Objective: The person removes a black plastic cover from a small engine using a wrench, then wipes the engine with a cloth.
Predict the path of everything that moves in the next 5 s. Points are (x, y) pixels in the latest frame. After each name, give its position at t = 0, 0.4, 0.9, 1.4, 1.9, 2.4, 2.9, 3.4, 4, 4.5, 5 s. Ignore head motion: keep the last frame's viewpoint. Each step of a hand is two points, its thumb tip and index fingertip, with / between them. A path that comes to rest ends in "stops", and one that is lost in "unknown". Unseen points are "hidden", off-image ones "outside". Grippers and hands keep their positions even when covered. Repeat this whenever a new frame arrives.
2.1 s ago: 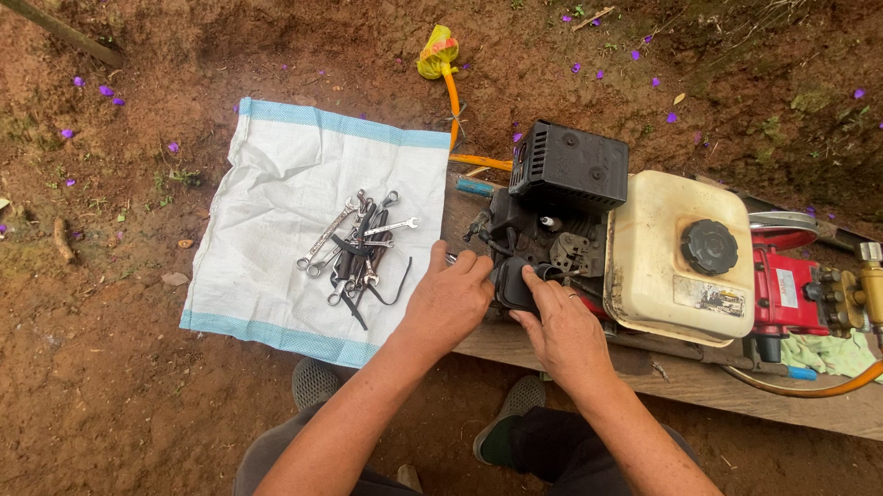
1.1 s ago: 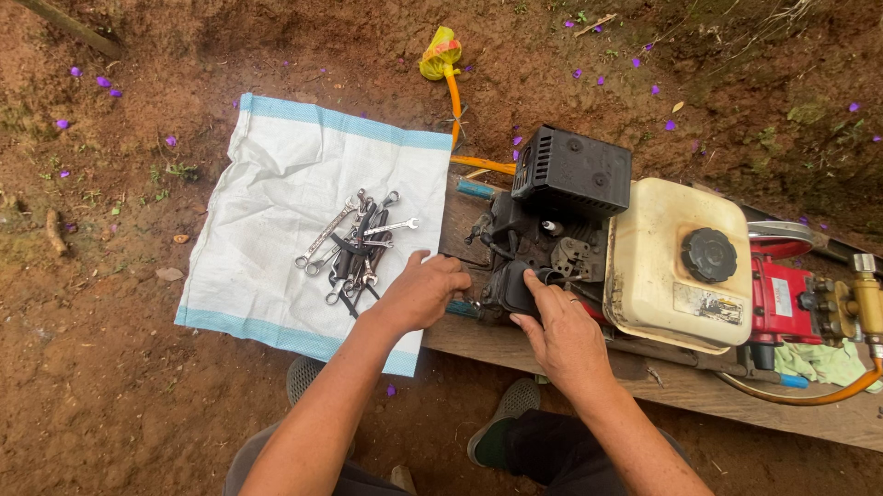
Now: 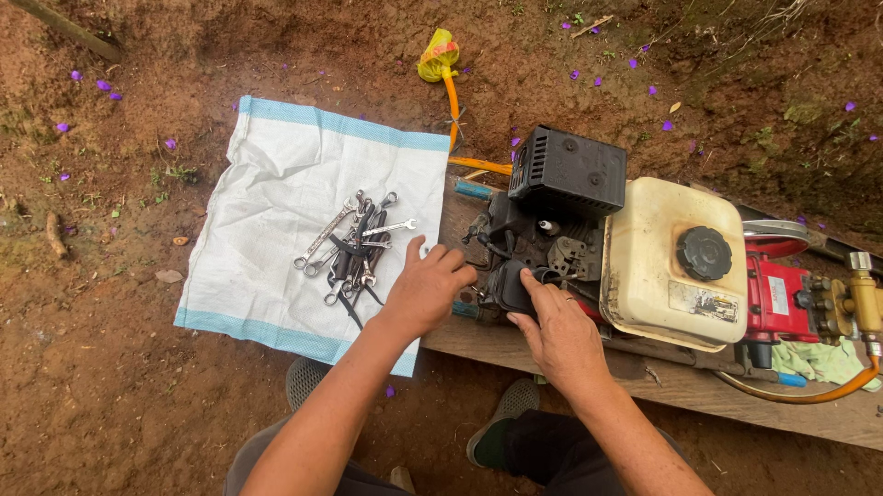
left hand: (454, 286)/(469, 279) (466, 306)/(467, 306) (481, 290)/(473, 296) stops
right hand: (508, 318)/(527, 274) (509, 317)/(527, 272) (508, 319)/(528, 273) (508, 319)/(526, 273) (508, 316)/(527, 270) (508, 313)/(525, 268) (511, 314)/(528, 266) (531, 316)/(557, 291) (530, 316)/(558, 304) stops

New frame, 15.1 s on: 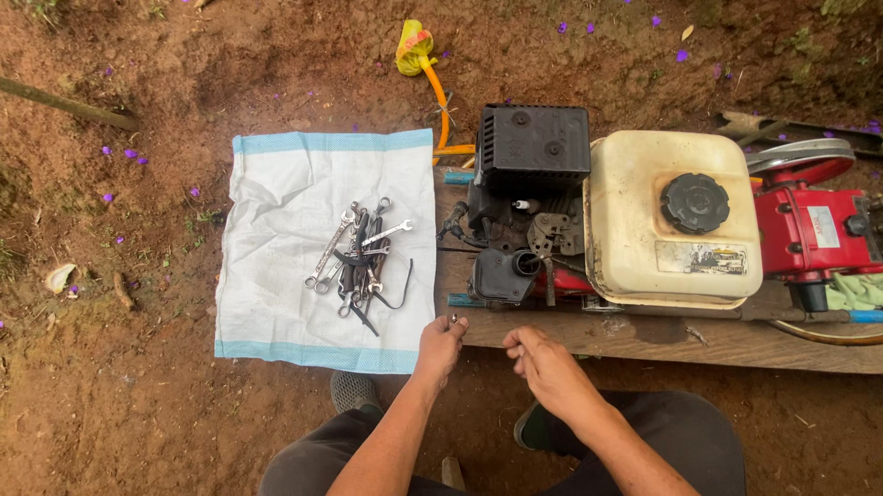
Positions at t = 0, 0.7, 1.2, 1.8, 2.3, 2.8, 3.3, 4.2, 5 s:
small silver wrench: (453, 320) (466, 330) (478, 343) (482, 343) (485, 343) (445, 312) (460, 294) (461, 285) (459, 280)
left hand: (465, 318)/(461, 333) (478, 330)/(479, 339) (483, 339)/(475, 348) (496, 354)/(494, 356) (490, 347)/(479, 352) (460, 315)/(452, 316) (472, 312)/(466, 269) (474, 305)/(473, 262) (485, 279)/(481, 289)
right hand: (520, 351)/(511, 348) (515, 337)/(512, 337) (500, 342)/(498, 337) (512, 342)/(512, 336) (517, 354)/(520, 344) (514, 347)/(528, 322) (508, 312)/(531, 251) (527, 307)/(526, 293) (524, 281)/(516, 282)

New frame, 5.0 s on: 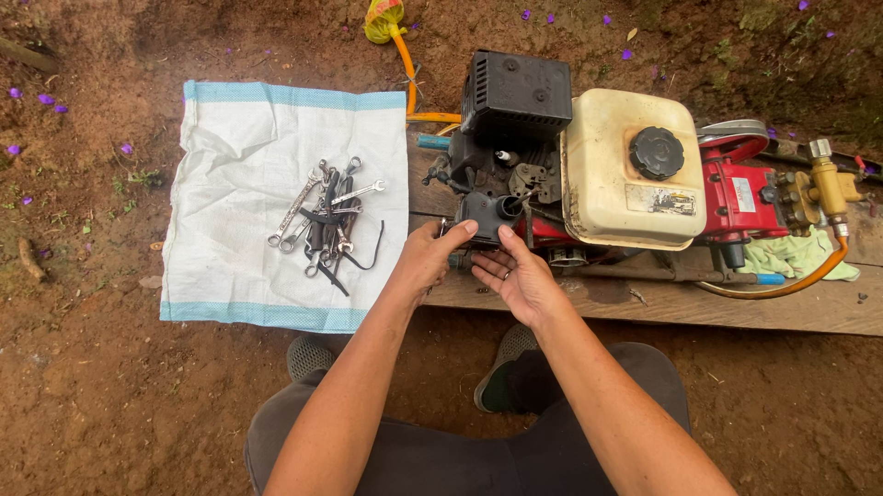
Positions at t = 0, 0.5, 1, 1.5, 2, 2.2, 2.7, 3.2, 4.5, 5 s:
black plastic air cleaner cover: (487, 218) (486, 222) (485, 223) (484, 224) (483, 224) (482, 227) (486, 223) (487, 229) (480, 239) (474, 244)
small silver wrench: (443, 227) (441, 231) (440, 235) (441, 234) (440, 233) (441, 236) (439, 236) (450, 239) (443, 246) (433, 252)
left hand: (471, 222)/(462, 239) (469, 226)/(459, 240) (472, 228)/(457, 238) (468, 230)/(454, 236) (469, 229)/(457, 238) (469, 233)/(455, 237) (470, 235)/(449, 234) (470, 271)/(454, 212) (454, 269)/(452, 241) (450, 276)/(450, 255)
right hand: (504, 229)/(491, 237) (505, 233)/(489, 242) (505, 233)/(488, 241) (502, 237)/(487, 246) (500, 237)/(485, 249) (499, 239)/(486, 248) (496, 255)/(491, 259) (512, 235)/(519, 199) (502, 237)/(503, 209) (494, 251)/(495, 223)

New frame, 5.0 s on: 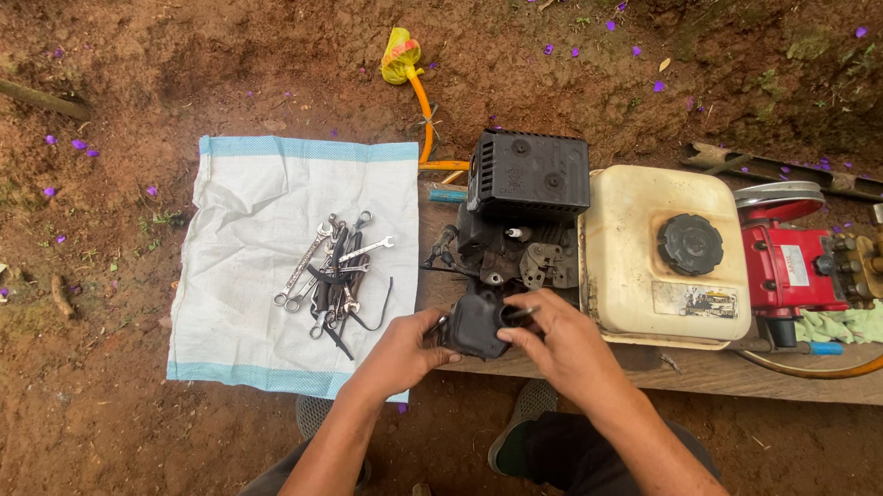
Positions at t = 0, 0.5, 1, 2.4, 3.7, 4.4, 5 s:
black plastic air cleaner cover: (481, 325) (465, 367) (482, 395) (593, 434) outside outside (708, 445)
small silver wrench: (439, 327) (432, 348) (446, 371) (505, 471) outside outside (564, 474)
left hand: (456, 356)/(458, 329) (437, 371)/(444, 343) (448, 405)/(458, 367) outside/(528, 414) outside/(476, 462) outside/(493, 440) outside/(580, 435)
right hand: (502, 340)/(505, 304) (483, 384)/(490, 345) (500, 419)/(506, 380) (630, 429)/(628, 383) outside/(550, 463) outside/(581, 434) (740, 478)/(727, 414)

